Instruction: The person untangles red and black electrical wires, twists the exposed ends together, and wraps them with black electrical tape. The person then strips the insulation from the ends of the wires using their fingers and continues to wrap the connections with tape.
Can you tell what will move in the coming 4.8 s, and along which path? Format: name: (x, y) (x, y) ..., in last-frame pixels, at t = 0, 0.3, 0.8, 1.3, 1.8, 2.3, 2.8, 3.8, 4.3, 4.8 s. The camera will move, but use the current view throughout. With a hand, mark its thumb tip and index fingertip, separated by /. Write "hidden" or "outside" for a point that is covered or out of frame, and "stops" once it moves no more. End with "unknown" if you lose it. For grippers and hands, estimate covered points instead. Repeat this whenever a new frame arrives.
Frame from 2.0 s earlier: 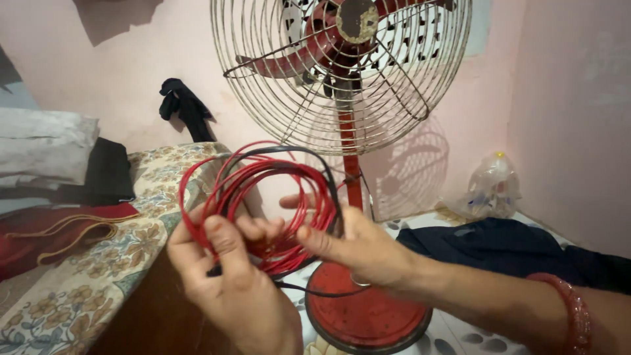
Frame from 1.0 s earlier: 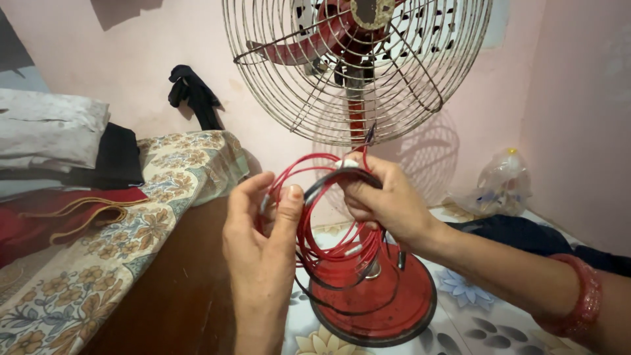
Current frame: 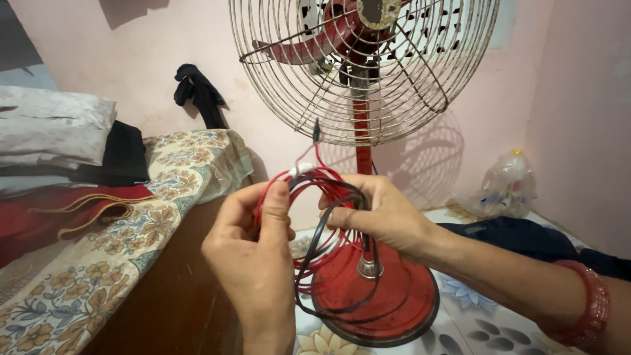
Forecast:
red and black electrical wire: (315, 222) (309, 222) (317, 224) (332, 235) (354, 234) (348, 231) (345, 241) (361, 230) (353, 230) (282, 202)
left hand: (280, 184)/(282, 186) (254, 189)/(260, 190) (259, 183)/(271, 186) (278, 186)/(293, 204) (320, 222)/(321, 212) (286, 202)/(291, 191) (222, 192)/(216, 178) (355, 222)/(339, 220) (337, 237)/(331, 195) (269, 199)/(259, 182)
right hand: (328, 217)/(319, 199) (324, 217)/(319, 219) (333, 200)/(332, 215) (335, 213)/(337, 214) (352, 211)/(340, 192) (352, 215)/(337, 190) (356, 233)/(336, 210) (354, 208)/(349, 196) (360, 208)/(343, 191) (363, 166)/(354, 169)

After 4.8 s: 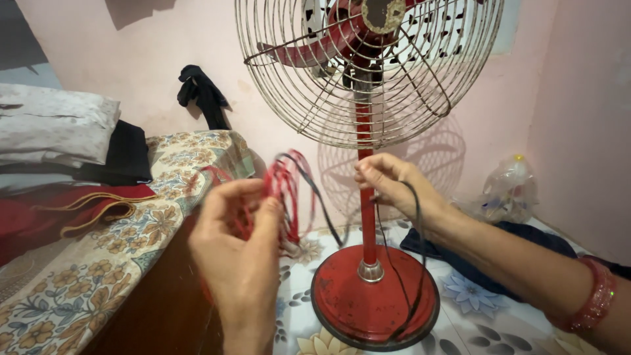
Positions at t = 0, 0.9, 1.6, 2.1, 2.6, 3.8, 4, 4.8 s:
red and black electrical wire: (284, 202) (248, 204) (275, 209) (278, 209) (267, 200) (332, 249) (332, 249) (304, 223)
left hand: (271, 200)/(262, 183) (241, 200)/(218, 185) (283, 208)/(265, 194) (288, 211)/(265, 193) (274, 216)/(250, 175) (307, 245)/(305, 217) (294, 239)/(295, 220) (255, 197)/(253, 183)
right hand: (365, 168)/(356, 171) (361, 189)/(351, 172) (365, 176)/(354, 147) (402, 150)/(364, 136) (366, 197)/(366, 191) (367, 181)/(365, 202) (379, 174)/(375, 194) (368, 283)/(346, 270)

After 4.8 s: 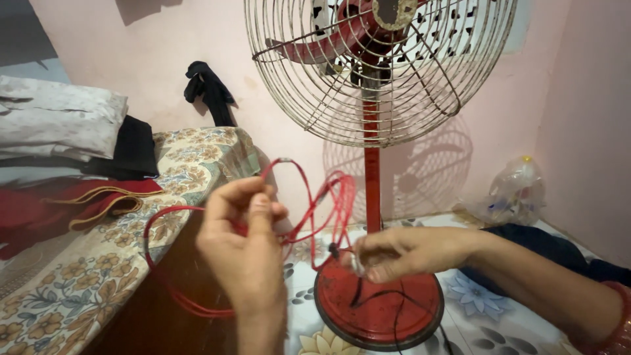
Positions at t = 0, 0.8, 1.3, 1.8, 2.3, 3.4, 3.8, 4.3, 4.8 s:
red and black electrical wire: (311, 222) (317, 236) (308, 236) (300, 209) (309, 209) (351, 235) (352, 237) (357, 238) (359, 240)
left hand: (263, 195)/(261, 181) (285, 201)/(287, 192) (292, 198)/(290, 193) (355, 220)/(346, 205) (380, 224)/(369, 199) (385, 223)/(381, 229) (387, 228)/(378, 228) stops
right hand: (373, 282)/(350, 270) (391, 218)/(374, 252) (392, 200)/(376, 236) (374, 220)/(373, 228) (392, 215)/(390, 203) (400, 213)/(392, 207) (396, 212)/(390, 213) stops

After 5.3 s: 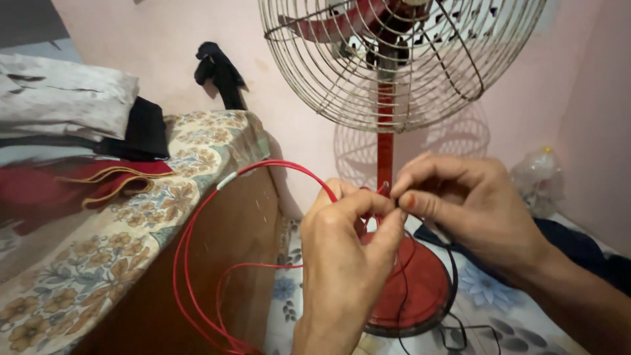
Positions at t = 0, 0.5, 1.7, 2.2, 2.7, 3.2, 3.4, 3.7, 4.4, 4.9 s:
red and black electrical wire: (363, 225) (367, 227) (409, 229) (433, 235) (435, 245) (447, 248) (459, 257) (467, 258) (459, 253) (477, 256)
left hand: (400, 212)/(390, 211) (400, 218)/(391, 213) (448, 226)/(433, 211) (471, 232)/(459, 212) (469, 237)/(464, 233) (482, 250)/(470, 236) (504, 256)/(496, 241) (500, 244)/(498, 232) (497, 246)/(488, 236) (421, 255)/(410, 251)
right hand: (407, 203)/(398, 193) (406, 198)/(395, 170) (464, 184)/(457, 173) (511, 194)/(492, 186) (478, 224)/(468, 199) (490, 212)/(484, 201) (504, 218)/(493, 205) (566, 192)/(565, 177) (524, 219)/(517, 199) (606, 167)/(595, 179)

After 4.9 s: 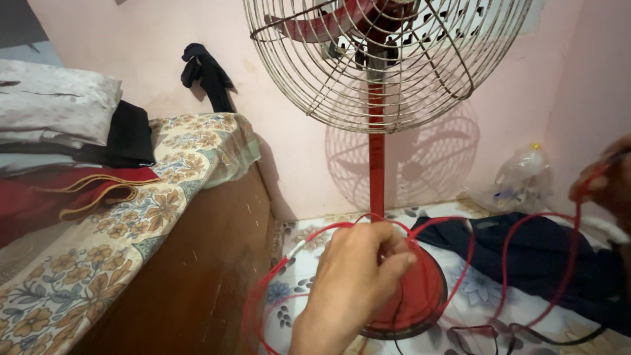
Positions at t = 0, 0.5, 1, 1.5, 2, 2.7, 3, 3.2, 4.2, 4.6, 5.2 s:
red and black electrical wire: (468, 256) (535, 250) (516, 248) (513, 251) (500, 260) (485, 232) (483, 232) (470, 232) stops
left hand: (412, 257)/(401, 253) (416, 283)/(394, 282) (527, 324)/(496, 300) (511, 297)/(478, 259) (484, 269)/(450, 216) (470, 245)/(466, 235) (466, 238)/(463, 230) (464, 237)/(459, 230) (466, 242)/(461, 238) stops
right hand: (591, 165)/(582, 176) (590, 165)/(577, 163) (572, 175)/(572, 165) (556, 179)/(553, 166) (532, 198)/(525, 185) (517, 232)/(508, 210) (510, 229)/(490, 211) (489, 229)/(480, 220) (485, 242)/(485, 212) (491, 239)/(482, 218) (492, 241)/(481, 226)

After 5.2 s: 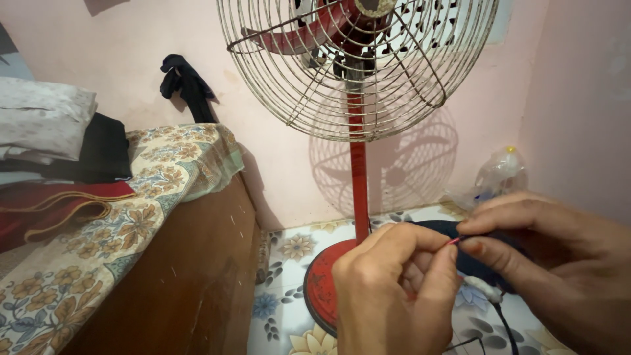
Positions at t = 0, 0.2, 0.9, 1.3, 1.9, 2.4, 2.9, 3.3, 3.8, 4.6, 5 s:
left hand: (450, 248)/(445, 248) (454, 250)/(447, 248) (452, 250)/(447, 251) (441, 244)/(435, 241) (444, 246)/(437, 239) (452, 257)/(449, 238) (451, 258)/(448, 236) (464, 266)/(458, 242) (443, 251)/(447, 230) (441, 242)/(442, 230) (435, 242)/(436, 235)
right hand: (477, 247)/(466, 232) (478, 246)/(468, 234) (482, 249)/(475, 236) (494, 219)/(463, 230) (480, 236)/(476, 248) (481, 236)/(494, 270) (496, 230)/(464, 259) (479, 250)/(486, 271) (478, 247)/(465, 249) (496, 224)/(461, 234) (450, 266)/(441, 267)

